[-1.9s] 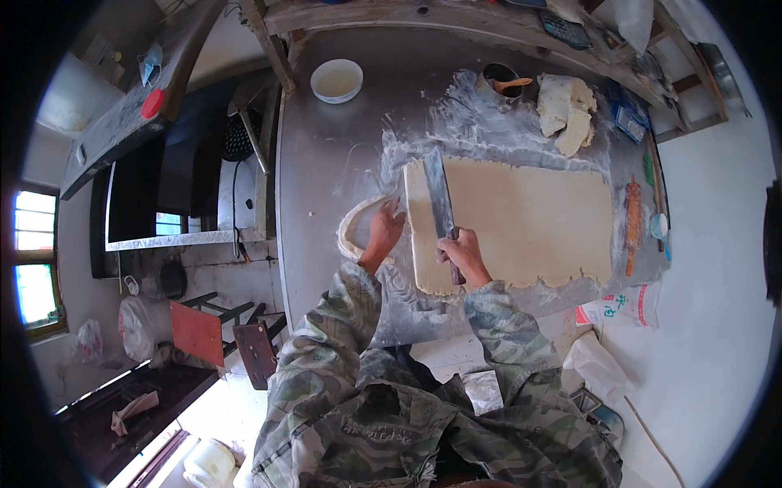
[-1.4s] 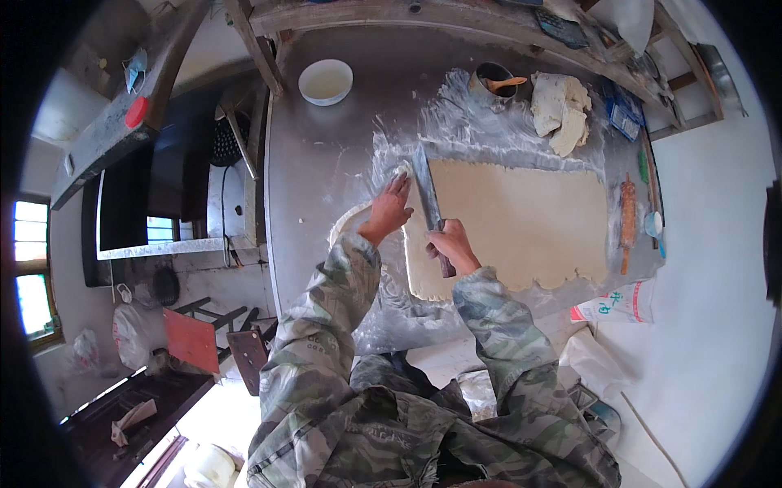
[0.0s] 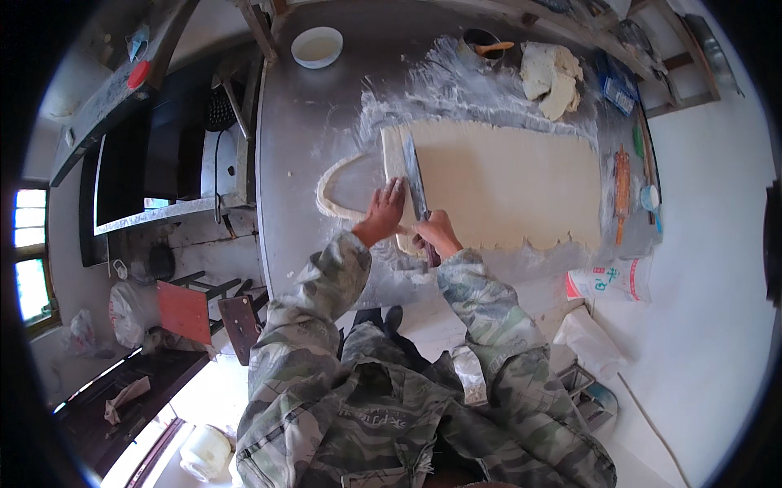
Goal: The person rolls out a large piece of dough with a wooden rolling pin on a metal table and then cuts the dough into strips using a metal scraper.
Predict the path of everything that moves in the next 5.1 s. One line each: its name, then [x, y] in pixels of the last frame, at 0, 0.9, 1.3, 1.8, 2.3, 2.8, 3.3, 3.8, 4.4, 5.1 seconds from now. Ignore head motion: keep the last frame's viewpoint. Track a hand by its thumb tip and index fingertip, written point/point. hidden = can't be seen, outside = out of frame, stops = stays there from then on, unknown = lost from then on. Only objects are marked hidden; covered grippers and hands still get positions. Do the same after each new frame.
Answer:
metal cleaver with dark handle: [417, 189] [417, 244] [408, 213] [420, 153] [429, 150] [426, 166] [430, 178] [436, 236] [430, 207] [436, 153]
left hand: [403, 234]/[403, 187] [420, 199]/[410, 200] [400, 214]/[401, 190] [396, 204]/[398, 184] [412, 167]/[412, 136] [412, 172]/[410, 133] [421, 229]/[416, 182] [427, 208]/[413, 191] [423, 220]/[423, 206] [416, 212]/[422, 195]
right hand: [416, 226]/[418, 227] [415, 277]/[415, 280] [405, 249]/[405, 252] [414, 183]/[416, 190] [428, 182]/[433, 187] [421, 195]/[427, 200] [429, 215]/[431, 220] [434, 267]/[435, 273] [429, 245]/[428, 249] [431, 187]/[433, 191]

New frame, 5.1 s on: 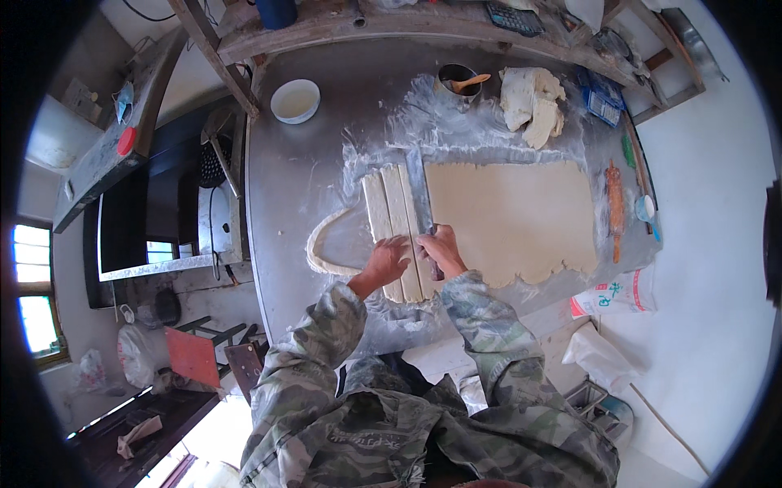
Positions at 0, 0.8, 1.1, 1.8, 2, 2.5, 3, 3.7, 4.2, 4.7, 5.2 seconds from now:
metal cleaver with dark handle: [422, 201] [433, 194] [434, 219] [445, 277] [441, 278] [432, 255] [427, 197] [444, 189] [451, 218] [457, 265] [456, 279]
left hand: [407, 261]/[411, 243] [418, 216]/[414, 177] [413, 216]/[409, 177] [421, 269]/[419, 229] [434, 245]/[423, 230] [426, 246]/[422, 234] [417, 259]/[421, 241] [429, 212]/[428, 177] [434, 232]/[430, 193] [436, 278]/[436, 235] [461, 244]/[449, 241]
right hand: [419, 237]/[421, 240] [433, 224]/[437, 230] [434, 252]/[439, 257] [447, 311]/[450, 317] [444, 313]/[445, 317] [434, 294]/[434, 299] [428, 229]/[429, 235] [447, 219]/[449, 225] [450, 249]/[454, 254] [459, 300]/[461, 304] [457, 312]/[456, 315]

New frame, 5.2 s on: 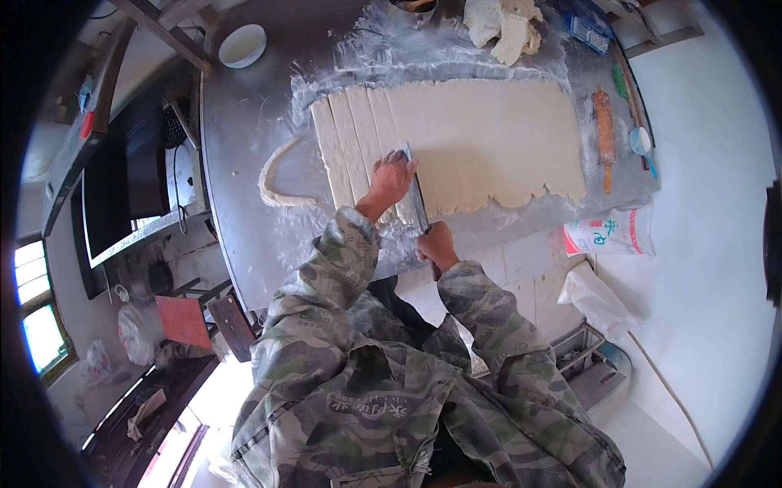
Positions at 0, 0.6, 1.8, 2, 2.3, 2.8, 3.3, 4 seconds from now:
metal cleaver with dark handle: [418, 204] [396, 140] [418, 113] [419, 134] [421, 135] [435, 188] [423, 183] [414, 109]
left hand: [416, 163]/[405, 162] [392, 184]/[394, 164] [401, 131]/[398, 96] [397, 132]/[394, 96] [417, 200]/[409, 156] [414, 190]/[406, 152] [423, 165]/[414, 155] [409, 187]/[411, 165]
right hand: [421, 240]/[421, 243] [400, 179]/[401, 187] [422, 145]/[426, 151] [425, 170]/[427, 177] [425, 172]/[431, 181] [439, 228]/[442, 235] [432, 223]/[432, 229] [416, 145]/[421, 154]

